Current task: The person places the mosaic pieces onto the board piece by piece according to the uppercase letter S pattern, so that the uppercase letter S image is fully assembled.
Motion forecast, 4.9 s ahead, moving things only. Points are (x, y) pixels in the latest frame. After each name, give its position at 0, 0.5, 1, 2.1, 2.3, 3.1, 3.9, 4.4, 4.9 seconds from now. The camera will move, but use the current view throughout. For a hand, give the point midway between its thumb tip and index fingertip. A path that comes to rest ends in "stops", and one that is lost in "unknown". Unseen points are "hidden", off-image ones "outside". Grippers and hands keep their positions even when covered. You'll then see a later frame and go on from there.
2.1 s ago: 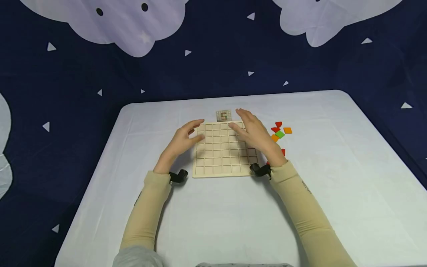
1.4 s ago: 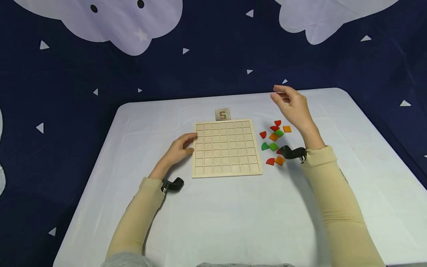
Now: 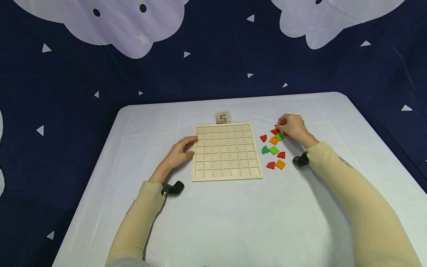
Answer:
red quarter-circle mosaic piece: (278, 126) (281, 124) (276, 113) (232, 124) (231, 127) (229, 134) stops
right hand: (279, 124) (279, 124) (275, 113) (232, 124) (230, 128) (229, 134) (248, 113) (283, 114) (292, 124)

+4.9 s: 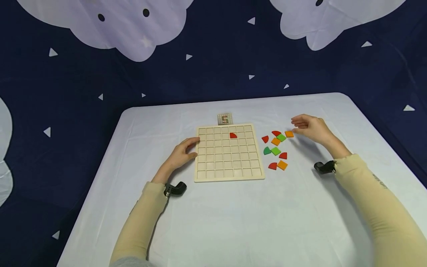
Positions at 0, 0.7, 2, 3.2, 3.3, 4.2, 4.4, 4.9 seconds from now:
orange square mosaic piece: (289, 134) (289, 134) (264, 114) (225, 132) (225, 133) stops
right hand: (294, 124) (292, 133) (268, 113) (227, 130) (227, 132) (224, 126) (228, 119) (260, 114)

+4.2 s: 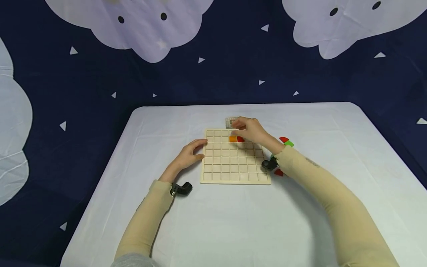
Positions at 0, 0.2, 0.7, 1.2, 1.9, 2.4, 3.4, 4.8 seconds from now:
red quarter-circle mosaic piece: (284, 139) (284, 139) (284, 139) (284, 139) (284, 139) (284, 139) (284, 139) (280, 130)
right hand: (233, 129) (238, 122) (269, 119) (285, 124) (285, 134) (285, 137) (285, 137) (281, 129)

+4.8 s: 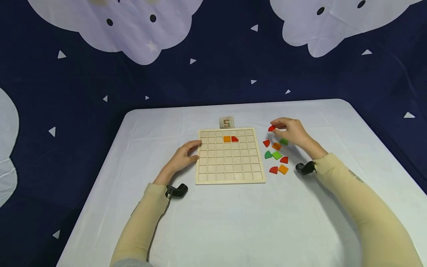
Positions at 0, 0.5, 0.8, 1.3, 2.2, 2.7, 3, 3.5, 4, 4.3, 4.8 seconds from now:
red quarter-circle mosaic piece: (272, 128) (255, 123) (240, 124) (223, 127) (217, 137) (218, 140) stops
right hand: (273, 127) (257, 123) (241, 123) (224, 126) (217, 137) (217, 140) (217, 141) (217, 139) (219, 127) (233, 115) (271, 121)

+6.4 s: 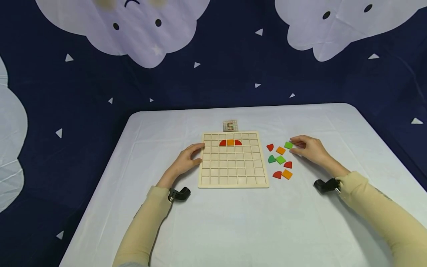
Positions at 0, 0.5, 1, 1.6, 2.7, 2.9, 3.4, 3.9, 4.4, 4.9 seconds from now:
light green square mosaic piece: (289, 145) (291, 143) (285, 129) (256, 129) (222, 141) (223, 145) (222, 149) stops
right hand: (292, 144) (294, 140) (289, 127) (260, 126) (224, 139) (224, 142) (223, 147) (223, 145) (245, 118) (280, 125)

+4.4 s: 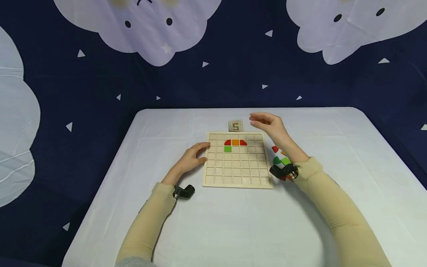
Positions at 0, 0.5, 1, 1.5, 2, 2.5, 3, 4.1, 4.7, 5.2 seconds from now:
red quarter-circle mosaic piece: (294, 166) (294, 166) (294, 166) (294, 166) (294, 166) (298, 159) (280, 144) (228, 149) (228, 156) (227, 157)
right hand: (252, 118) (287, 127) (300, 149) (298, 162) (295, 165) (299, 158) (282, 143) (230, 147) (228, 155) (227, 156)

